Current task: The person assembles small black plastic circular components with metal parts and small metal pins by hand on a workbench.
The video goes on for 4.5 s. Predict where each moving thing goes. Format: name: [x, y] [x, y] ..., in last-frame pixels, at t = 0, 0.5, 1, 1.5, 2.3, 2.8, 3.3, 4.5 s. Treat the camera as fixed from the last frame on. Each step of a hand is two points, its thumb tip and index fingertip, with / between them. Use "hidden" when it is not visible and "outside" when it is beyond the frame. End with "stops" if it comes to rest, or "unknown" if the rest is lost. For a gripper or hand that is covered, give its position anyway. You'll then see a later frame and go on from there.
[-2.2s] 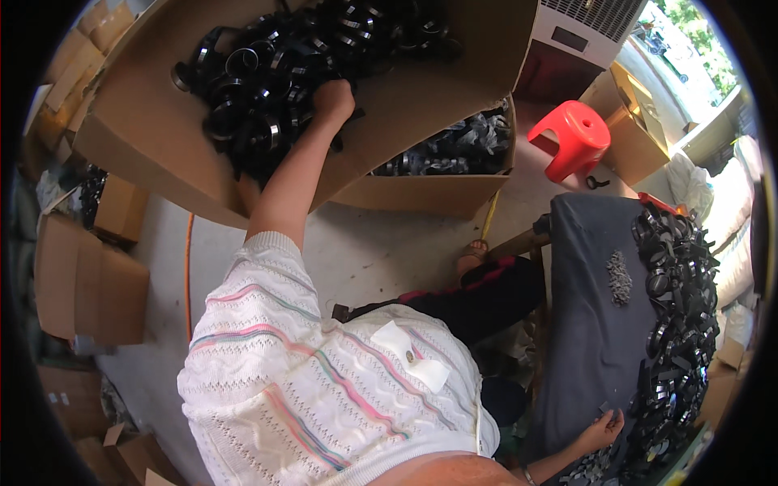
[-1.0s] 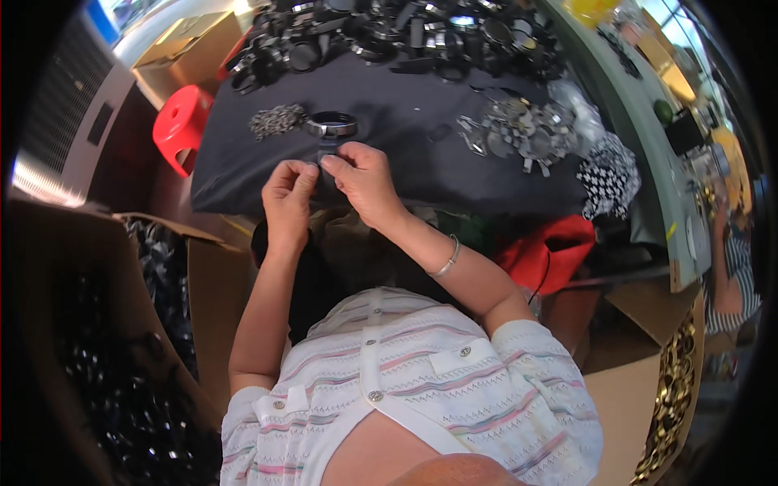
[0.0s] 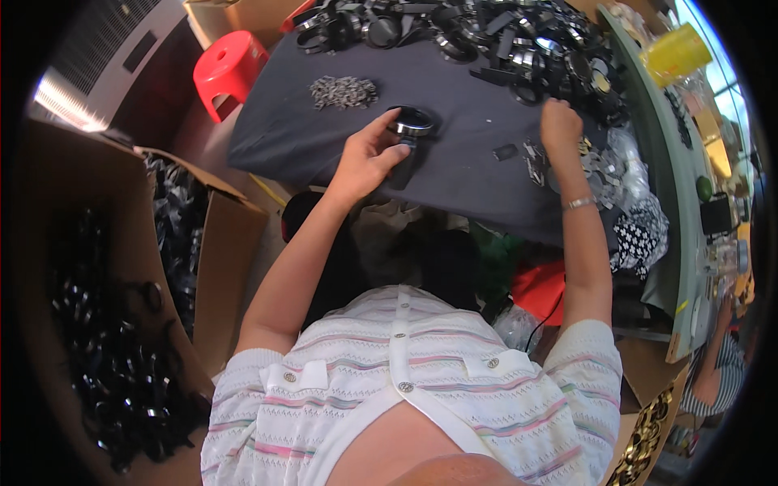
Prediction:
black plastic ring with handle and metal band: [411, 124] [403, 127] [403, 126] [405, 124] [406, 132] [412, 125] [407, 119] [291, 106]
round metal lid with tab: hidden [404, 112] [402, 113] [407, 116] [403, 123] [409, 116] [408, 113] [289, 97]
tangled clump of small metal springs: [343, 92] [343, 92] [343, 92] [343, 92] [328, 92] [426, 84] [471, 85] [411, 85]
left hand: [405, 149]/[399, 112] [407, 150]/[394, 100] [405, 144]/[410, 121] [395, 133]/[400, 124] [401, 135]/[407, 126] [406, 135]/[412, 125] [398, 128]/[405, 119] [270, 118]/[277, 106]
right hand: [547, 110]/[548, 110] [418, 127]/[420, 124] [415, 136]/[415, 132] [497, 131]/[498, 129] [348, 103]/[339, 81] [446, 84]/[438, 70] [474, 81]/[471, 63] [373, 77]/[362, 53]

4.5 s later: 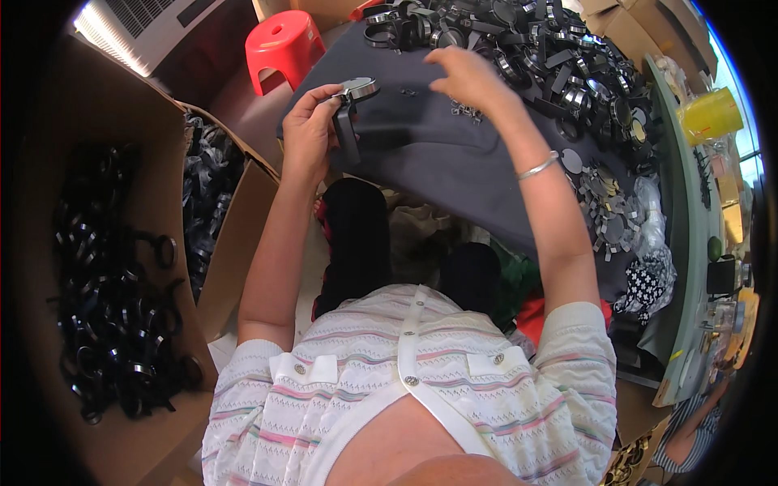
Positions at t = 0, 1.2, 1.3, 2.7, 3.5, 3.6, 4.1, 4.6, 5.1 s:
black plastic ring with handle and metal band: [356, 92] [486, 150] [488, 150] [471, 133] stops
round metal lid with tab: [356, 84] [488, 143] [490, 144] [474, 126] stops
left hand: [334, 99]/[342, 89] [469, 142]/[476, 137] [472, 144]/[479, 140] [465, 141]/[470, 133] stops
right hand: [435, 84]/[429, 59] [520, 141]/[520, 138] [522, 140]/[522, 138] [472, 144]/[476, 146] [565, 211]/[566, 209] [566, 209]/[568, 207] [480, 150]/[479, 147] [480, 147]/[481, 143] [476, 143]/[485, 130]

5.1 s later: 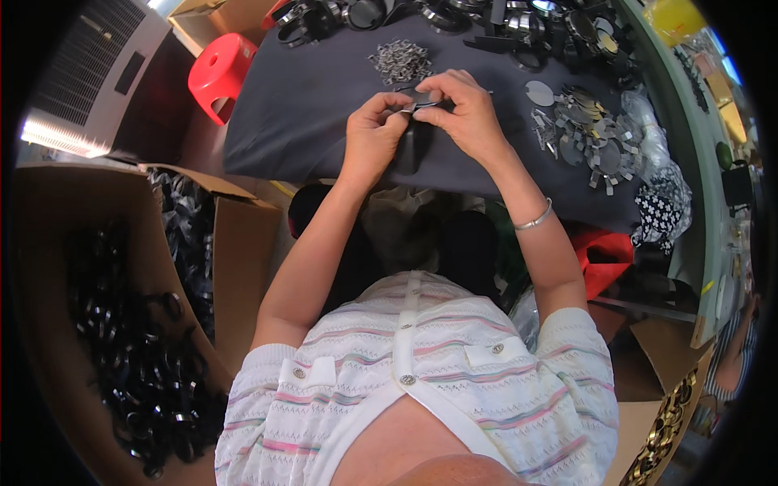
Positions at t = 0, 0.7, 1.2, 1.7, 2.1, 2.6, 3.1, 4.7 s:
black plastic ring with handle and metal band: [419, 102] [422, 108] [416, 109] [417, 118] [405, 61] hidden hidden hidden
round metal lid with tab: [418, 95] [422, 101] [421, 103] [418, 112] [404, 55] hidden hidden hidden
small flat dark rectangular tool: [513, 124] [505, 126] [495, 115] [484, 105] [475, 96] [463, 108] [500, 105] hidden
left hand: [406, 114]/[412, 103] [401, 114]/[396, 108] [395, 110]/[392, 116] [399, 128]/[390, 117] [382, 54]/[378, 64] [344, 45]/[330, 33] [149, 291]/[138, 296] [401, 130]/[391, 99]
right hand: [422, 109]/[427, 92] [516, 127]/[508, 119] [416, 119]/[413, 108] [408, 119]/[404, 105] [474, 103]/[479, 99] [461, 109]/[466, 100] [504, 81]/[499, 79] [554, 101]/[555, 89]

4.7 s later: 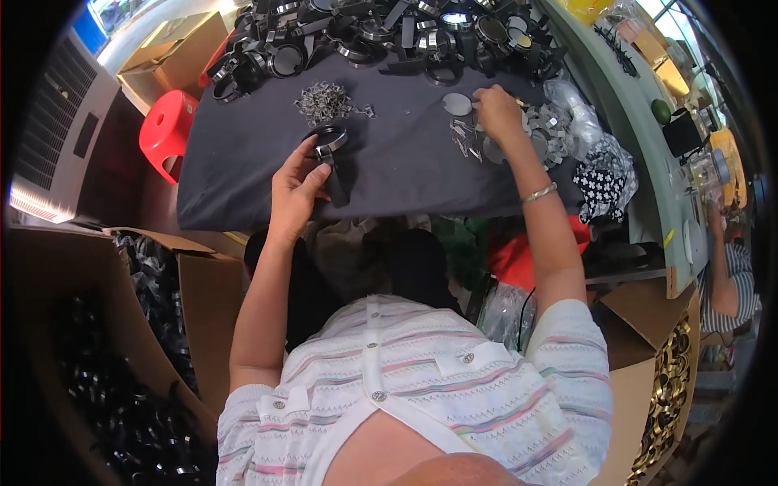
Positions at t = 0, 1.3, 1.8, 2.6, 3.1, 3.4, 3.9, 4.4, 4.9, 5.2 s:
round metal lid with tab: [457, 104] [318, 137] stops
left hand: [328, 165]/[318, 138] [344, 173]/[317, 128] [337, 162]/[337, 141] [329, 158]/[333, 147] [330, 157]/[334, 147] [330, 157]/[333, 147] [329, 158]/[333, 148] [329, 154]/[332, 145] stops
right hand: [476, 109]/[477, 97] [349, 147]/[343, 142] [343, 159]/[340, 154] [375, 110]/[380, 105] [377, 108]/[378, 101] [390, 93]/[392, 93] [363, 115]/[364, 111] [395, 134]/[390, 127] [391, 134]/[389, 131] [350, 148]/[353, 144]

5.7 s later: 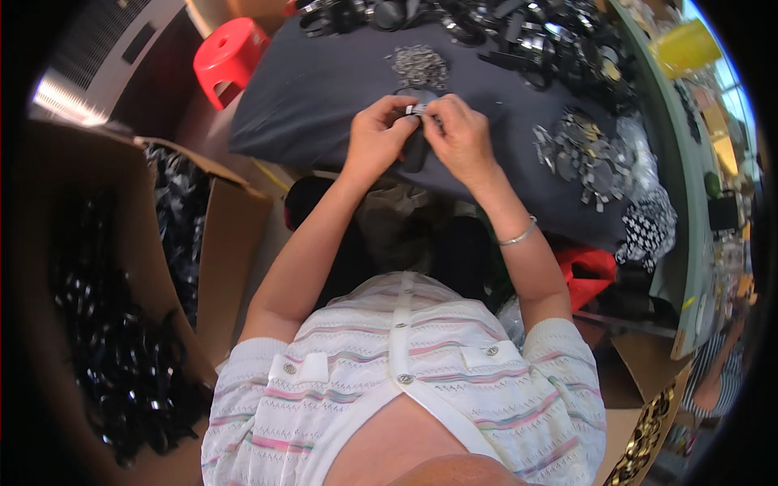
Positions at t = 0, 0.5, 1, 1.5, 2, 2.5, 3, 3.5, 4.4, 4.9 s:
round metal lid with tab: [417, 95] [411, 97] [411, 98] [419, 100] [418, 97] [415, 96] [415, 97] [413, 98] [415, 102] [414, 111]
left hand: [412, 116]/[416, 106] [396, 116]/[403, 105] [398, 114]/[406, 103] [409, 116]/[413, 107] [405, 115]/[409, 106] [403, 112]/[407, 103] [405, 113]/[409, 105] [402, 114]/[406, 107] [391, 116]/[383, 106] [389, 116]/[387, 118]
right hand: [427, 115]/[431, 112] [520, 138]/[520, 134] [546, 165]/[549, 160] [555, 161]/[555, 159] [435, 117]/[438, 116] [424, 116]/[422, 118] [426, 118]/[428, 119] [417, 117]/[421, 118] [464, 109]/[455, 99] [451, 127]/[447, 111]

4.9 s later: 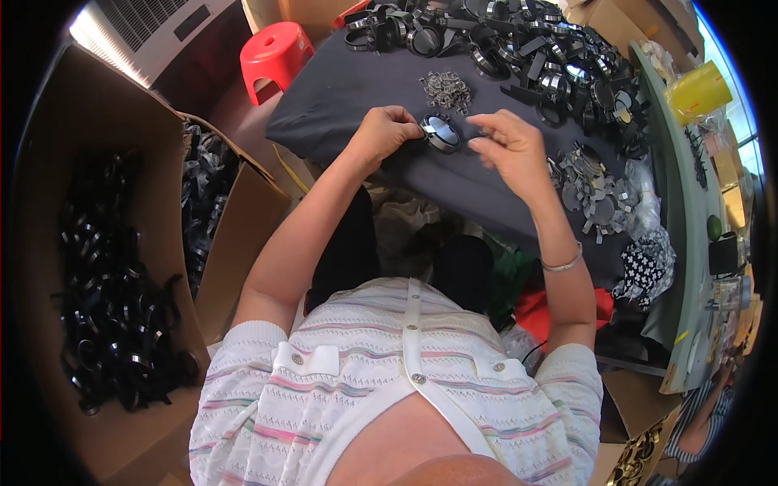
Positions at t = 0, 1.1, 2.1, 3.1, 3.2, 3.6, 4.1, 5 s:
black plastic ring with handle and metal band: hidden hidden hidden [254, 168] [297, 163] [427, 110] [455, 126] [441, 120]
left hand: [419, 131]/[417, 132] [414, 128]/[406, 124] [197, 200]/[199, 196] [236, 164]/[236, 174] [278, 154]/[274, 166] [416, 133]/[400, 95] [448, 150]/[448, 123] [447, 148]/[437, 114]
right hand: [472, 146]/[471, 131] [454, 118]/[458, 117] [516, 126]/[514, 124] [413, 136]/[397, 111] [386, 161]/[368, 128] [424, 165]/[444, 173] [560, 132]/[558, 134] [528, 152]/[531, 141]

